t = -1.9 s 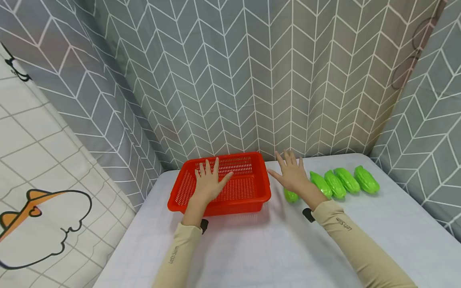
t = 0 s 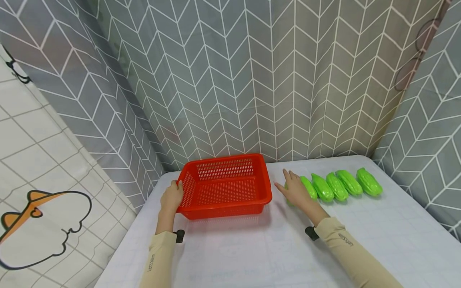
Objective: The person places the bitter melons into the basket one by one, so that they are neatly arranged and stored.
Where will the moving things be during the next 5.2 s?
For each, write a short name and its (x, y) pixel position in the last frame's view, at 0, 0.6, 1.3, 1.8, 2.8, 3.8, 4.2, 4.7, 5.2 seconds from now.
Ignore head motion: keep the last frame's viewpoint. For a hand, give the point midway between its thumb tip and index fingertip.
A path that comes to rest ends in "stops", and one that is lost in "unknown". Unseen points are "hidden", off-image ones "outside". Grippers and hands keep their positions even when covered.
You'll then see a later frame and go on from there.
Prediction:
green bitter melon: (290, 194) (290, 194) (288, 190) (288, 189) (286, 181) (270, 166) (262, 165) (252, 167) (238, 173)
right hand: (280, 177) (283, 183) (284, 187) (286, 187) (286, 177) (269, 162) (261, 161) (249, 164) (234, 170)

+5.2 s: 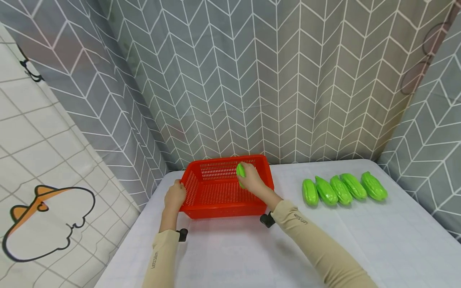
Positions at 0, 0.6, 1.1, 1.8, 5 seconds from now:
green bitter melon: (241, 173) (226, 181) (217, 186) (203, 192) (195, 201)
right hand: (238, 170) (222, 178) (211, 184) (198, 190) (195, 202)

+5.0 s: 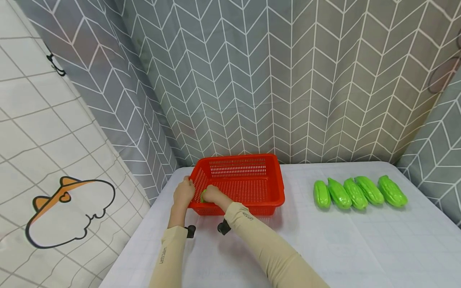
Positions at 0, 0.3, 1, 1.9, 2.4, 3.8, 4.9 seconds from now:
right hand: (203, 199) (203, 198) (200, 199) (200, 196) (204, 186) (230, 167) (278, 160)

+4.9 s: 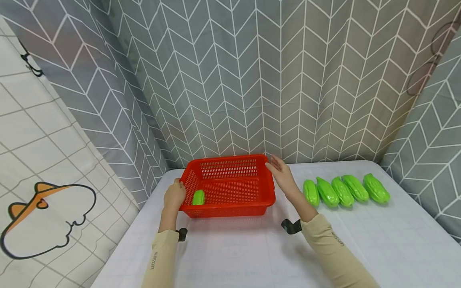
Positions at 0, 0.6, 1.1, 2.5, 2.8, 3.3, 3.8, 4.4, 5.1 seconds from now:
green bitter melon: (311, 193) (311, 193) (311, 193) (311, 193) (307, 191) (306, 190) (306, 189) (303, 180) (294, 172)
right hand: (269, 160) (288, 162) (298, 164) (309, 176) (307, 179) (306, 182) (307, 181) (304, 172) (295, 163)

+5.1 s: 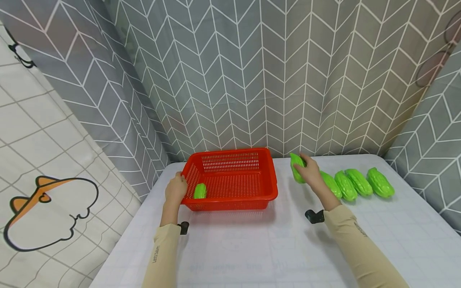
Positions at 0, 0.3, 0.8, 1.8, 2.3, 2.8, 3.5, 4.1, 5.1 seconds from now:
green bitter melon: (297, 168) (294, 162) (283, 158) (262, 162) (250, 166) (239, 172) (224, 181) (216, 186) (212, 191)
right hand: (298, 158) (295, 153) (282, 149) (260, 151) (247, 157) (234, 162) (218, 172) (212, 178) (207, 189)

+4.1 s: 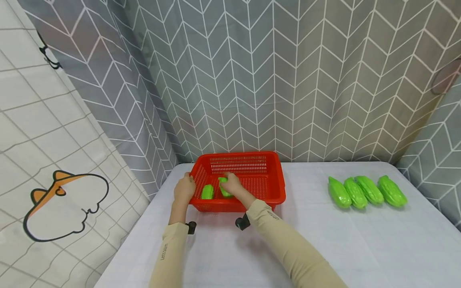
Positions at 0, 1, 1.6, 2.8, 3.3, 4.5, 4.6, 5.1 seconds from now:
right hand: (220, 179) (216, 190) (214, 188) (217, 187) (219, 184) (246, 169) (250, 166) (278, 159)

